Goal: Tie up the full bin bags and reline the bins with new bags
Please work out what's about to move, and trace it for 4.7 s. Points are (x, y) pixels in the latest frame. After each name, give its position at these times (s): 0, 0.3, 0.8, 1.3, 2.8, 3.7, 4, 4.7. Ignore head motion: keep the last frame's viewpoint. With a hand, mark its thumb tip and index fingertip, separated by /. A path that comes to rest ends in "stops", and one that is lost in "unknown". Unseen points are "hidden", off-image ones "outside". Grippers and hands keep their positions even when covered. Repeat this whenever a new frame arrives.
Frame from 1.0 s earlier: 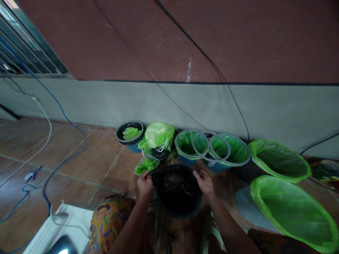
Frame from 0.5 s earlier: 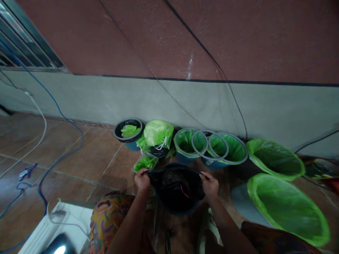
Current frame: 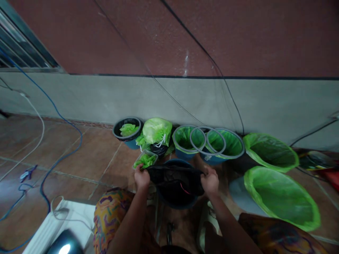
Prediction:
left hand: (145, 171)/(145, 165) (171, 181)/(176, 174) (182, 196)/(184, 189) (168, 167)/(168, 157) (172, 161)/(174, 163) (181, 158)/(183, 160) (184, 154)/(187, 153) (199, 168)/(198, 167)
right hand: (201, 173)/(201, 166) (181, 169)/(176, 163) (174, 163)/(173, 167) (177, 164)/(175, 166) (182, 191)/(183, 185) (198, 164)/(195, 163) (200, 153)/(197, 153) (194, 148)/(190, 149)

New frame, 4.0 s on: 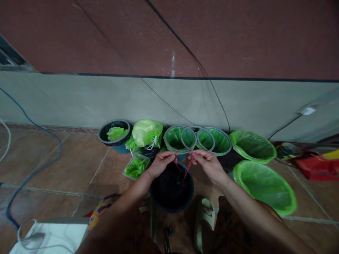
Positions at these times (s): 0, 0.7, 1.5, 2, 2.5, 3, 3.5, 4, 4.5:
left hand: (176, 155)/(179, 154) (192, 169)/(190, 168) (184, 156)/(182, 163) (183, 166)/(186, 168) (184, 162)/(182, 162) (173, 156)/(170, 163) (186, 166)/(184, 165) (183, 167)/(184, 168) (183, 166)/(180, 166)
right hand: (192, 153)/(189, 154) (186, 149)/(182, 150) (185, 163)/(185, 166) (186, 167)/(181, 166) (187, 164)/(183, 167) unknown

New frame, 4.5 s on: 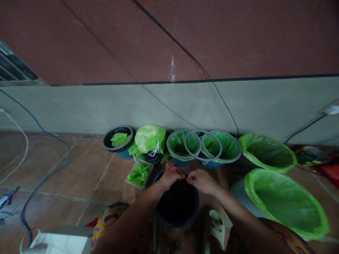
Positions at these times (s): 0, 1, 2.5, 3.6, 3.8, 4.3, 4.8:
black bin bag with red drawstring: (177, 199) (180, 201) (175, 203) (145, 125) (151, 132) (152, 135) (151, 136)
left hand: (186, 177)/(183, 177) (185, 176)/(186, 178) (180, 183)/(180, 183) (145, 140)/(139, 130) (150, 145)/(143, 133) (152, 149)/(146, 141) (145, 147)/(139, 141)
right hand: (189, 181)/(187, 184) (189, 177)/(186, 181) (183, 184)/(178, 185) unknown

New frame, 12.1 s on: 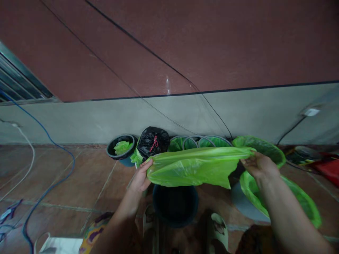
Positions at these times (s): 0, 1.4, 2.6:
green plastic bin bag: (196, 167) (194, 172) (184, 171)
left hand: (154, 161)/(157, 160) (148, 158)/(144, 152) (162, 170)/(156, 154)

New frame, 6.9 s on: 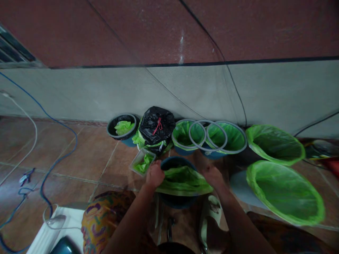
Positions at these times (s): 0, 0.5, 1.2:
left hand: (161, 172)/(160, 164) (180, 173)/(177, 176) (170, 158)/(169, 163)

